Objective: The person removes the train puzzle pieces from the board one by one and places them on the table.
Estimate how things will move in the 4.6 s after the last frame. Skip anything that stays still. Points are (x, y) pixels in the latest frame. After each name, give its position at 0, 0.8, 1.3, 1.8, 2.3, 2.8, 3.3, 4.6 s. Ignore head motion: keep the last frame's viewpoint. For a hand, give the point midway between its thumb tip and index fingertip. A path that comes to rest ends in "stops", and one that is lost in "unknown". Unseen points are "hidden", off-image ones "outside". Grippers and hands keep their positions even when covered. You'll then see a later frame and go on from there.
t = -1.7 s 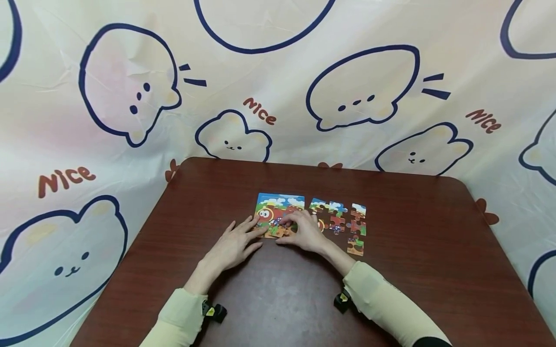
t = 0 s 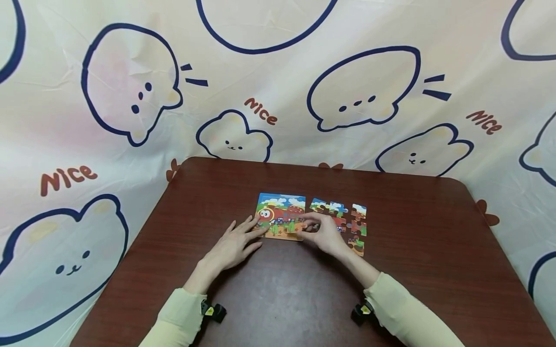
orange and green puzzle edge piece: (295, 228) (328, 241) (336, 247) stops
right hand: (291, 226) (326, 240) (332, 244) (334, 246) (327, 229) (292, 225) (271, 227) (260, 230)

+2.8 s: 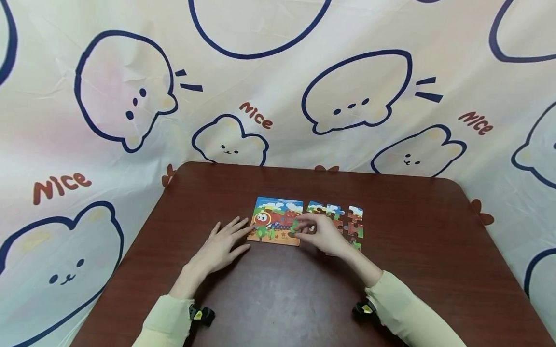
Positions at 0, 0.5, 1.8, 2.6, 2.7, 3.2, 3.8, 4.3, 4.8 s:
green cactus puzzle corner piece: (261, 232) (261, 232) (261, 233) (260, 233) (261, 233) (261, 233) (263, 235) (283, 236) (308, 240)
right hand: (289, 228) (268, 231) (258, 233) (258, 230) (258, 230) (257, 230) (259, 233) (279, 235) (303, 241)

